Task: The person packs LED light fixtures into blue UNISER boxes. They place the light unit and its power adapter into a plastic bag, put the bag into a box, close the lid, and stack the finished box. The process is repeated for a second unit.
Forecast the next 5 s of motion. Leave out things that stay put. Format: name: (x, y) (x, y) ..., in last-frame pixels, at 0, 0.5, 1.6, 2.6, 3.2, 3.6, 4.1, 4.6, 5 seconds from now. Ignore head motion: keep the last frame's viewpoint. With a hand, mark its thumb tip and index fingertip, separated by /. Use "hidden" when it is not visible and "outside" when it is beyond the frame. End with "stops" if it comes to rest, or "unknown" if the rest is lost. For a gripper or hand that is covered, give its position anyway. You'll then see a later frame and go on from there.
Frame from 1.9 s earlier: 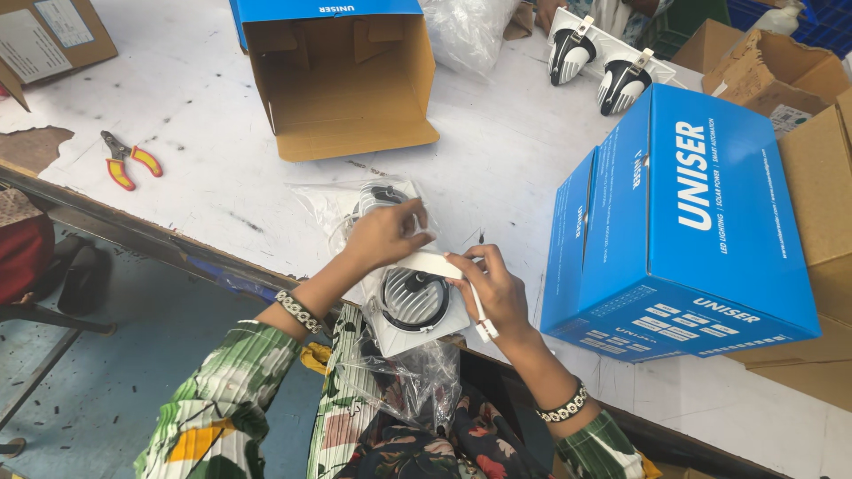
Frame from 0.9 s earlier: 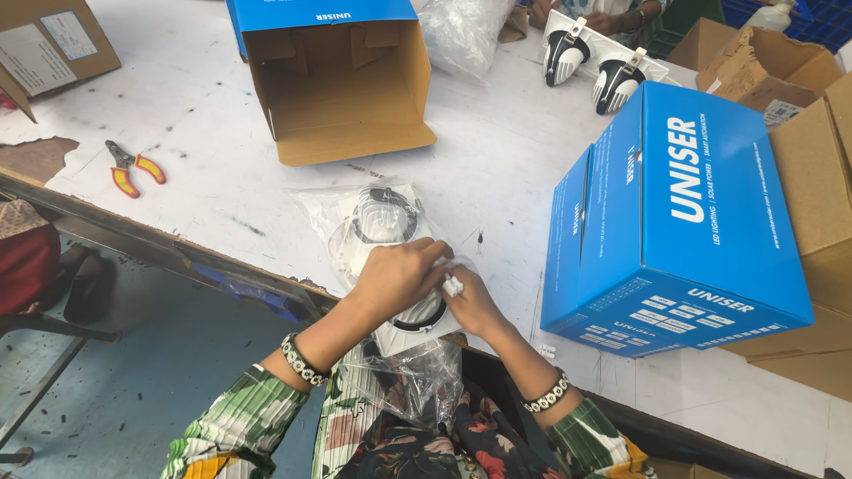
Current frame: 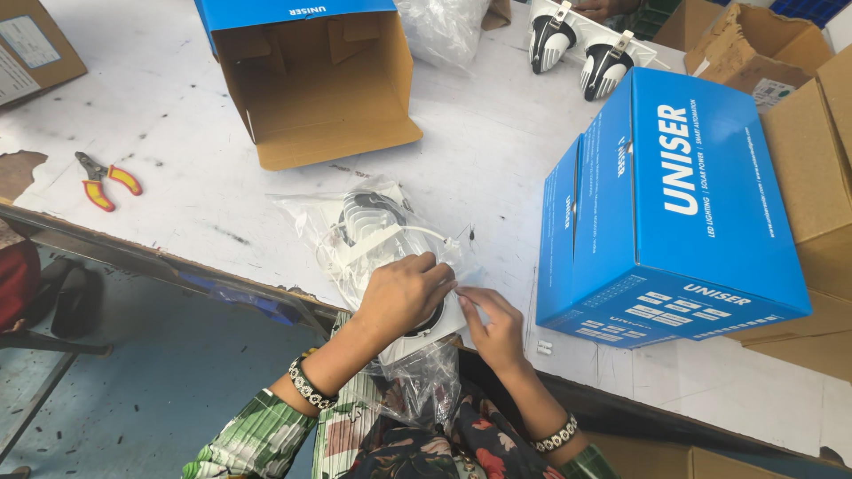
white twin LED light fixture: (389, 259) (389, 259) (389, 259) (389, 259) (389, 259) (375, 266) (375, 275) (386, 274) (417, 324)
white power adapter with cable: (370, 245) (370, 245) (370, 245) (370, 245) (370, 245) (367, 264) (370, 259) (374, 261) (409, 283)
clear plastic bag: (379, 249) (381, 247) (381, 257) (382, 263) (383, 266) (375, 267) (381, 275) (390, 278) (419, 319)
blue UNISER cardboard box: (314, 75) (314, 75) (314, 75) (314, 75) (314, 75) (314, 75) (314, 75) (304, 75) (268, 21)
left hand: (452, 286)/(441, 278) (445, 302)/(439, 277) (441, 301)/(421, 283) (399, 345)/(402, 332) (394, 364)/(397, 358) (430, 369)/(436, 357) (323, 179)/(317, 167) (326, 159)/(324, 155) (309, 55)/(301, 58)
right hand: (464, 299)/(463, 292) (460, 266)/(471, 236) (445, 263)/(453, 238) (480, 318)/(474, 315) (477, 317)/(470, 315) (372, 294)/(401, 231) (384, 279)/(416, 247) (391, 264)/(419, 275) (429, 272)/(449, 290)

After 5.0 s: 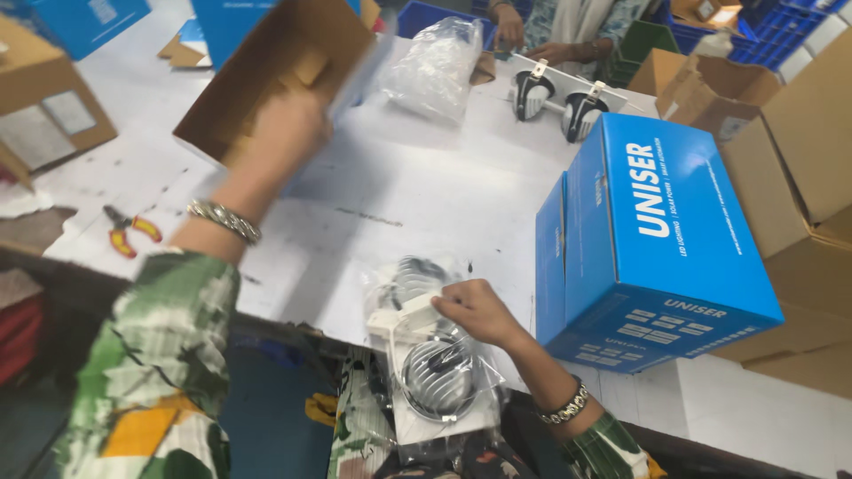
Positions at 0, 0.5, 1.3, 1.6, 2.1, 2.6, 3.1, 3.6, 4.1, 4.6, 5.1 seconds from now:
white twin LED light fixture: (429, 343) (501, 412) (537, 386) (393, 365) (421, 299) (408, 296) (400, 298) (410, 289) (437, 288) stops
white power adapter with cable: (418, 310) (490, 372) (468, 340) (325, 334) (375, 287) (392, 282) (418, 281) stops
clear plastic bag: (429, 346) (505, 423) (532, 399) (380, 396) (404, 311) (401, 297) (399, 300) (405, 288) (437, 288) stops
blue UNISER cardboard box: (286, 93) (343, 212) (356, 218) (405, 249) (429, 281) (413, 274) (416, 271) (430, 270) (423, 271) (416, 276) (413, 296)
left hand: (320, 118)/(313, 120) (341, 120)/(331, 106) (436, 317)/(441, 286) (467, 356)/(465, 311) (487, 396)/(496, 353) (499, 388)/(508, 347) (455, 317)/(454, 289) (478, 335)/(478, 332) (364, 252)/(371, 234) (299, 190)/(299, 172) (351, 276)/(327, 232)
right hand: (435, 301)/(455, 318) (519, 358)/(548, 364) (589, 195)/(574, 189) (418, 184)/(475, 182) (410, 217)/(422, 202) (438, 251)/(452, 241) (483, 308)/(492, 284) (550, 305)/(539, 294) (464, 291)/(511, 236) (460, 294)/(488, 244) (467, 303)/(487, 256)

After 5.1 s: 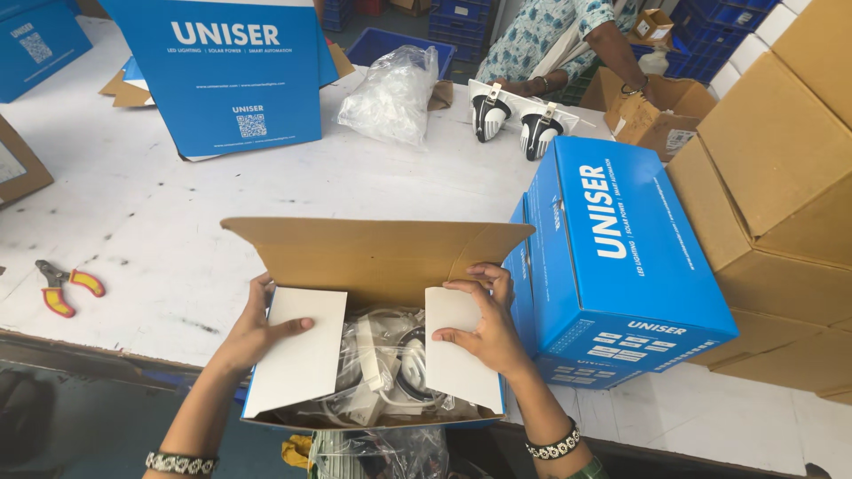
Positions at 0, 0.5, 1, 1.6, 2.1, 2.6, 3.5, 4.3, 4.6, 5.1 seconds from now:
blue UNISER cardboard box: (379, 335) (382, 341) (382, 326) (384, 327) (381, 326) (382, 322) (387, 321) (388, 323) (387, 323) (388, 316)
left hand: (312, 320)/(285, 275) (293, 289)/(287, 277) (283, 284)/(295, 285) (399, 408)/(398, 335) (391, 408)/(388, 328) (395, 403)/(389, 332) (388, 396)/(384, 303) (390, 356)/(391, 301) (329, 379)/(338, 330) (327, 391)/(321, 324)
right hand: (433, 339)/(449, 289) (458, 291)/(469, 266) (488, 268)/(473, 271) (483, 278)/(473, 277) (428, 410)/(415, 322) (433, 413)/(415, 324) (446, 389)/(428, 312) (436, 355)/(416, 301) (436, 366)/(420, 322) (429, 394)/(417, 319)

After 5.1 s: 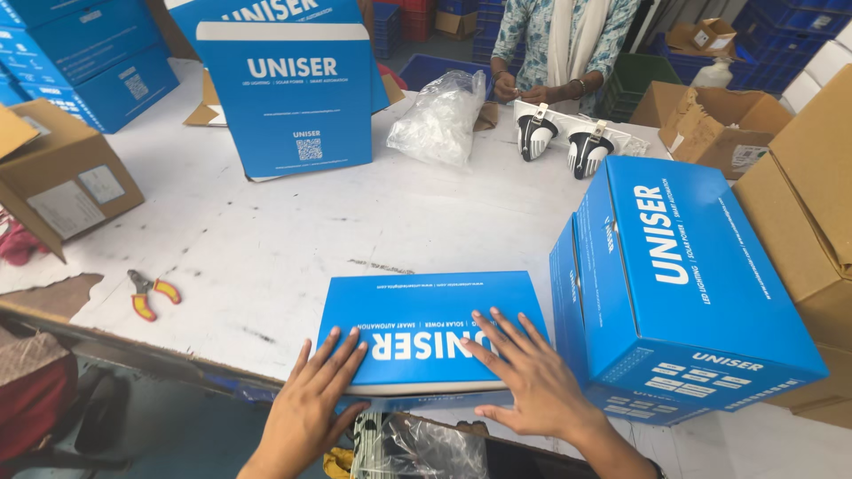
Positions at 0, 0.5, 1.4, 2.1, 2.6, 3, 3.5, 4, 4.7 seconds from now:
blue UNISER cardboard box: (433, 335) (429, 327) (433, 341) (431, 333) (429, 339) (428, 336) (420, 343) (396, 380) (392, 383)
left hand: (371, 408)/(367, 340) (374, 401)/(366, 338) (417, 354)/(396, 299) (417, 352)/(396, 298) (450, 305)/(442, 247) (464, 296)/(453, 245) (309, 300)/(307, 270) (286, 388)/(268, 371) (254, 425)/(264, 408)
right hand: (472, 418)/(461, 340) (470, 413)/(460, 331) (470, 354)/(477, 302) (470, 352)/(473, 301) (468, 353)/(471, 302) (468, 351)/(472, 301) (494, 322)/(514, 279) (493, 432)/(510, 376) (527, 394)/(493, 381)

